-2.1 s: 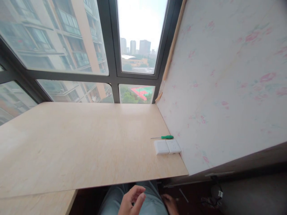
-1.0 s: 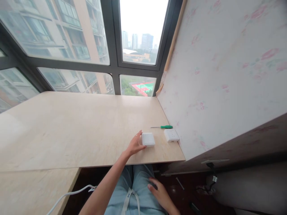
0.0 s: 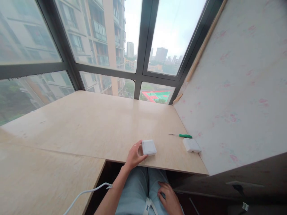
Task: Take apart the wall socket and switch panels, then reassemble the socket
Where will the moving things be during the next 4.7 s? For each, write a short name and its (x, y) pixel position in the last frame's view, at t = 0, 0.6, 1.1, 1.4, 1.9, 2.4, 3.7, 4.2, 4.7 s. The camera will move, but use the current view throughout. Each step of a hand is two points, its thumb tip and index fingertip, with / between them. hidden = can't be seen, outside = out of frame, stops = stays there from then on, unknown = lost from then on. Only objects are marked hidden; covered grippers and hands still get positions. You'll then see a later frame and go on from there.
square wall switch body: (149, 148) (149, 147) (150, 148) (149, 148) (149, 148) (148, 149) (146, 144) (138, 149) (138, 149)
white square switch frame: hidden hidden hidden hidden (148, 147) (151, 143) (160, 143) stops
left hand: (145, 156)/(142, 141) (144, 155)/(141, 141) (144, 156)/(141, 141) (144, 156)/(141, 141) (144, 155)/(142, 141) (145, 156)/(142, 140) (140, 149)/(140, 140) (133, 145)/(132, 141) (141, 154)/(130, 141)
right hand: (159, 194)/(157, 196) (159, 192)/(161, 192) (152, 187)/(152, 189) (152, 188)/(150, 187) (148, 156)/(150, 141) (151, 153)/(152, 136) (148, 151)/(149, 141) (150, 152)/(145, 152) (148, 147)/(145, 146)

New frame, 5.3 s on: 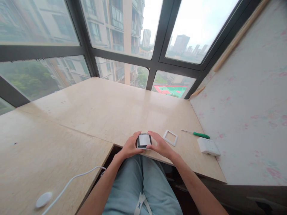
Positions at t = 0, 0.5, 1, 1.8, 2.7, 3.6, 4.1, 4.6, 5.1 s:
white switch rocker cap: (147, 140) (145, 139) (144, 139) (144, 139) (149, 124) (138, 122) stops
left hand: (143, 150)/(141, 132) (146, 151)/(140, 131) (146, 150)/(140, 130) (146, 150)/(141, 132) (147, 148)/(139, 130) stops
right hand: (146, 147)/(147, 133) (144, 147)/(143, 133) (143, 146)/(141, 134) (143, 146)/(141, 138) (151, 120)/(148, 121) (145, 121)/(143, 121) (146, 123)/(145, 126) (146, 124)/(146, 127) (149, 122)/(149, 127)

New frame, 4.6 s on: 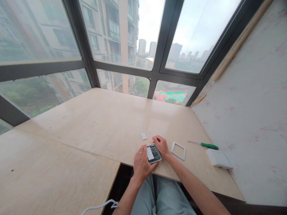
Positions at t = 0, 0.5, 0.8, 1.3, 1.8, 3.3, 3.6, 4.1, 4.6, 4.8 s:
right hand: (153, 137)/(153, 141) (157, 135)/(156, 140) (154, 137)/(156, 138) (153, 138)/(154, 140) (155, 140)/(155, 136) (156, 142)/(157, 138) stops

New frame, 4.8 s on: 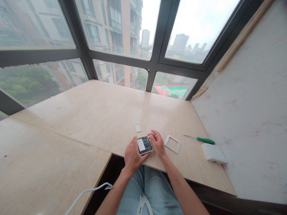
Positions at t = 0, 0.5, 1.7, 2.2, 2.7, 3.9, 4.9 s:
square wall switch body: (145, 145) (143, 145) (141, 151) stops
left hand: (148, 151)/(137, 136) (147, 153)/(137, 135) (144, 152)/(137, 137) (143, 152)/(137, 138) (145, 155)/(139, 138) stops
right hand: (150, 135)/(150, 131) (140, 154)/(140, 134) (137, 154)/(135, 141) (137, 154)/(134, 141) (137, 154)/(132, 142) (137, 156)/(133, 143) (137, 156)/(135, 141)

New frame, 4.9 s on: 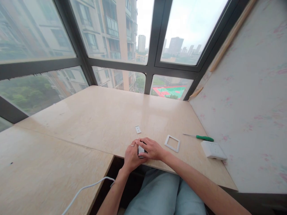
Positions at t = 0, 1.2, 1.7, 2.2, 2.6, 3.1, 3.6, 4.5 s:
white switch rocker cap: (141, 149) hidden hidden (142, 140) (142, 140) (142, 140) (145, 138) (139, 124)
right hand: (138, 157)/(136, 142) (139, 147)/(136, 144) (140, 146)/(136, 144) (142, 147)/(138, 143) (143, 147)/(138, 143) (144, 146)/(139, 142) (146, 140)/(142, 134) (144, 126)/(143, 124)

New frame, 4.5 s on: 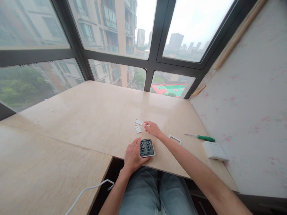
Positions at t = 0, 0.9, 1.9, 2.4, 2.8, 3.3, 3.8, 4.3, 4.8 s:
right hand: (145, 125)/(143, 122) (157, 141)/(156, 143) (161, 142)/(159, 142) (159, 145)/(159, 147) (163, 141)/(159, 146) (164, 137)/(159, 138) (159, 139)/(158, 138) (160, 141)/(159, 142) (158, 144)/(159, 141)

